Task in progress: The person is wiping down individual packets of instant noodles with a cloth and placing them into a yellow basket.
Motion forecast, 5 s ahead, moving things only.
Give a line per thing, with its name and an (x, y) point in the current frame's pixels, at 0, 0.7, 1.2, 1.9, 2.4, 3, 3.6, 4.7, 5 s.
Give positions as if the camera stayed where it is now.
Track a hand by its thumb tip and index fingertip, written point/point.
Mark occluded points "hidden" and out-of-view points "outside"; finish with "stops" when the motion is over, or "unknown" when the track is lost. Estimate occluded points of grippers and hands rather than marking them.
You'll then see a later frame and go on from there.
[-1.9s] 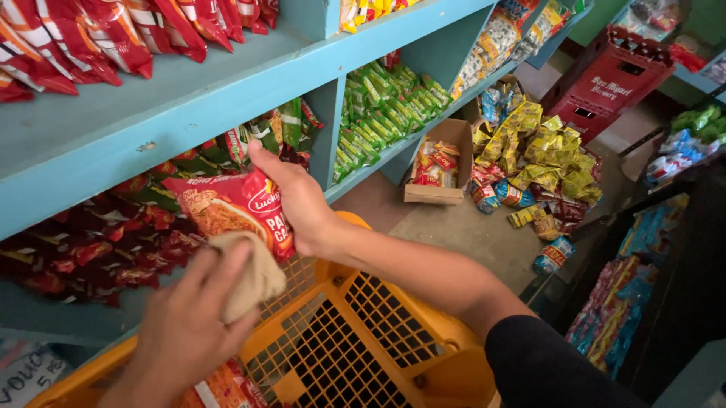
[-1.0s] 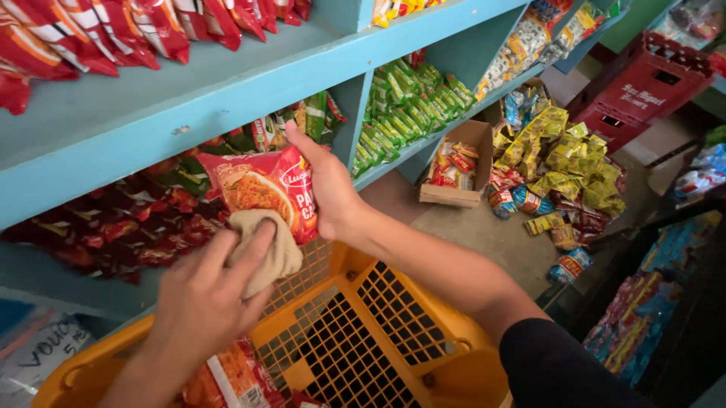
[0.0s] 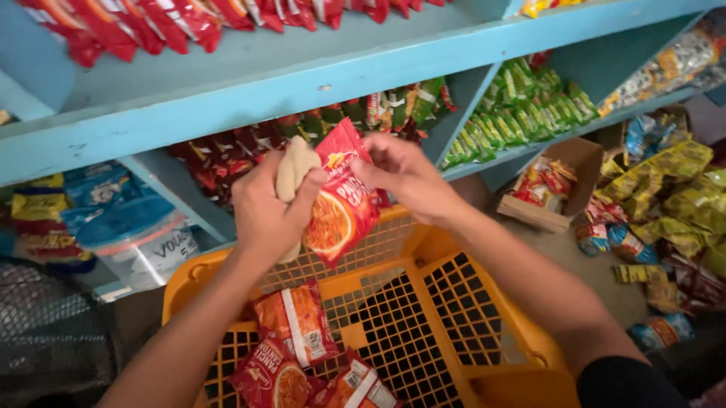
red Pancit Canton noodle packet: (338, 195) (324, 174) (350, 196) (349, 201) (359, 204) (349, 198) (377, 177) (328, 206) (314, 187)
beige cloth: (295, 187) (277, 172) (312, 182) (316, 215) (333, 206) (325, 200) (270, 197) (280, 206) (257, 194)
left hand: (327, 174)/(301, 170) (311, 165)/(276, 162) (343, 212)/(302, 146) (332, 195)/(305, 209) (357, 246)/(332, 173) (340, 203)/(325, 190) (284, 194)/(274, 182) (288, 183)/(281, 187) (261, 158)/(246, 153)
right hand: (351, 166)/(345, 158) (362, 162)/(364, 158) (344, 201)/(349, 201) (342, 208)/(338, 204) (345, 194)/(348, 197) (348, 182)/(345, 190) (439, 120)/(425, 129) (326, 222)/(321, 190) (335, 229)/(325, 182)

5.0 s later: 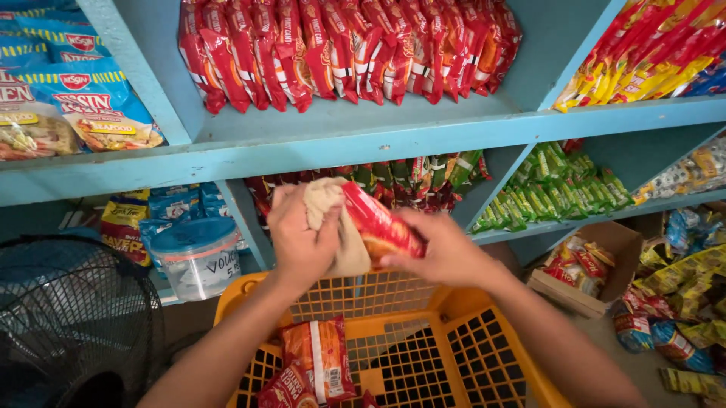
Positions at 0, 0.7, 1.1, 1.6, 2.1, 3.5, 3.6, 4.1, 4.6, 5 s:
red Pancit Canton noodle packet: (378, 227) (401, 221) (408, 234) (405, 241) (412, 255) (393, 235) (390, 229) (399, 225) (400, 252) (404, 237)
beige cloth: (336, 224) (368, 223) (364, 247) (339, 229) (359, 244) (349, 239) (335, 222) (393, 245) (378, 257) (385, 246)
left hand: (345, 197)/(333, 192) (391, 253)/(379, 232) (375, 226)/(353, 206) (334, 189)/(327, 211) (331, 201)/(354, 227) (358, 203)/(342, 213) (337, 193)/(332, 198) (404, 244)/(388, 193) (380, 230)/(380, 216) (392, 234)/(368, 195)
right hand: (387, 265)/(384, 225) (394, 222)/(397, 222) (410, 217)/(406, 235) (405, 222)/(407, 227) (408, 221)/(428, 249) (416, 203)/(399, 222) (423, 200)/(404, 217) (412, 233)/(401, 262) (403, 240)/(376, 251) (415, 220)/(373, 226)

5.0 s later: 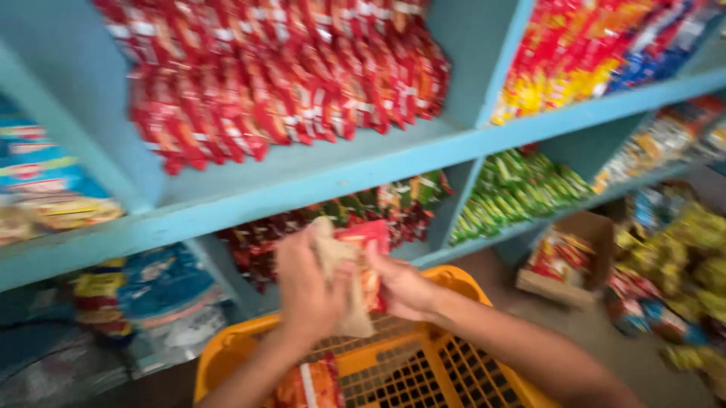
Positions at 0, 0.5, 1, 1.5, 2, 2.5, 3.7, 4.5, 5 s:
red Pancit Canton noodle packet: (363, 263) (365, 261) (366, 245) (344, 283) (348, 281) (360, 252) (356, 235) (344, 272) (348, 275)
beige cloth: (340, 275) (327, 260) (324, 255) (303, 283) (296, 274) (329, 265) (281, 263) (326, 262) (331, 274)
left hand: (346, 264)/(317, 230) (340, 265)/(323, 213) (368, 307)/(357, 241) (302, 262)/(308, 236) (288, 253)/(281, 212) (375, 311)/(365, 247) (275, 225)/(287, 229) (324, 270)/(320, 263) (334, 273)/(332, 267)
right hand: (369, 245)/(333, 257) (372, 233)/(332, 233) (382, 222)/(342, 224) (351, 265)/(315, 268) (364, 254)/(325, 263) (387, 228)/(351, 232) (396, 200)/(355, 211) (348, 264)/(347, 243) (354, 265)/(353, 271)

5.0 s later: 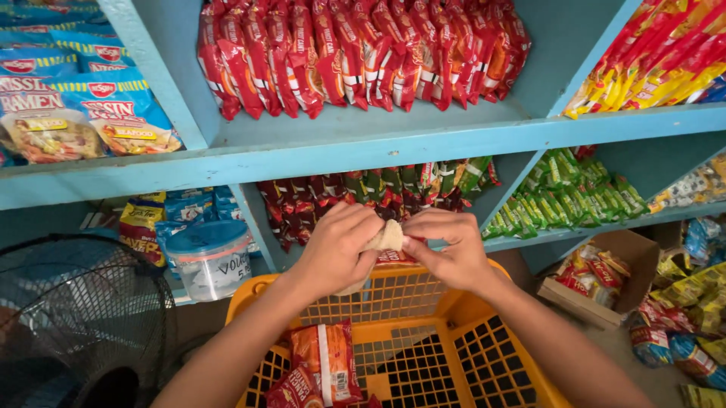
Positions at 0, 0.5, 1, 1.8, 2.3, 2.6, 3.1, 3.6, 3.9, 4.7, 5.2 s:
red Pancit Canton noodle packet: (394, 247) (407, 225) (405, 251) (402, 253) (387, 247) (379, 238) (405, 215) (404, 236) (417, 223) (428, 205) (416, 186)
beige cloth: (377, 244) (338, 222) (393, 247) (355, 248) (337, 242) (320, 221) (384, 225) (374, 237) (393, 242) (390, 250) (390, 227)
left hand: (381, 243)/(379, 236) (346, 204)/(334, 208) (415, 273)/(400, 225) (370, 232)/(354, 227) (349, 209)/(337, 207) (300, 181)/(293, 185) (432, 278)/(424, 216) (380, 229)/(356, 171) (412, 262)/(392, 200) (403, 240)/(391, 215) (398, 243)/(414, 219)
right hand: (401, 238)/(399, 244) (438, 198)/(433, 203) (394, 257)/(409, 266) (428, 220)/(425, 223) (397, 237)/(381, 240) (412, 205)/(398, 228) (434, 188)/(412, 213) (421, 207)/(419, 247) (447, 192)/(427, 216) (470, 182)/(441, 187) (448, 208)/(423, 196)

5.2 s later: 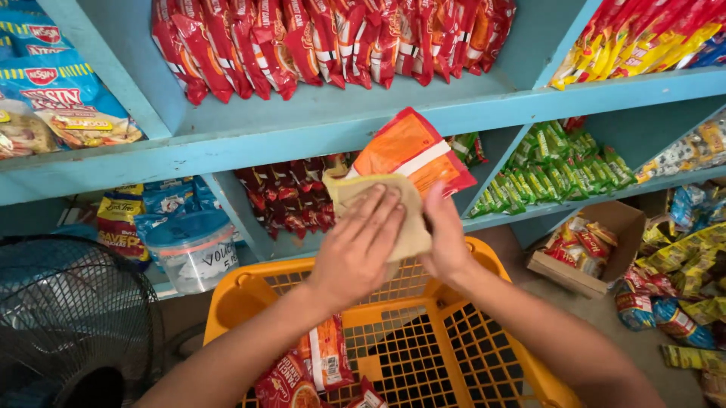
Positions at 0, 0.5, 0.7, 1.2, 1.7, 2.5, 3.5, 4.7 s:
red Pancit Canton noodle packet: (406, 170) (378, 202) (378, 216) (401, 229) (393, 240) (420, 190) (395, 212) (412, 234)
beige cloth: (380, 215) (357, 219) (347, 225) (371, 245) (344, 247) (376, 228) (351, 248) (335, 223)
left hand: (388, 231)/(404, 205) (356, 207)/(332, 160) (346, 202)/(322, 155) (389, 243)/(368, 177) (354, 207)/(340, 221) (426, 282)/(420, 214) (375, 261)/(356, 215) (342, 234)/(329, 191)
right hand: (440, 193)/(414, 180) (406, 216)/(379, 212) (413, 225)/(387, 231) (403, 224)/(387, 228) (387, 249)/(381, 243) (452, 178)/(425, 178) (407, 193)/(385, 188) (448, 196)/(416, 198)

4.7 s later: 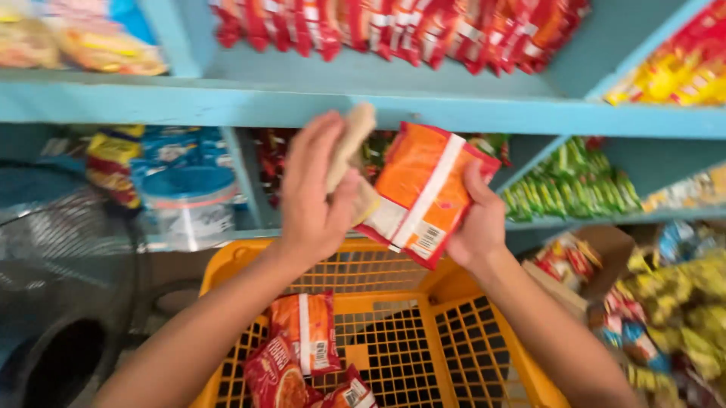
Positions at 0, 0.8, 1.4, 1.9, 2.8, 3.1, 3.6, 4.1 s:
red Pancit Canton noodle packet: (427, 193) (442, 197) (424, 178) (420, 175) (427, 201) (418, 204) (416, 201) (417, 211)
beige cloth: (353, 164) (416, 186) (356, 205) (343, 174) (394, 219) (381, 212) (367, 204) (371, 222)
left hand: (358, 178)/(351, 126) (427, 226)/(436, 213) (366, 162)/(378, 164) (356, 157)/(356, 155) (399, 210)/(405, 172) (391, 198)/(389, 186) (380, 189)/(375, 175) (381, 201)/(383, 192)
right hand: (476, 155)/(436, 155) (472, 138)/(424, 145) (467, 157)/(457, 159) (455, 154)/(454, 146) (409, 195)/(410, 199) (411, 192)/(410, 195) (430, 176)/(430, 175) (427, 183)/(428, 180)

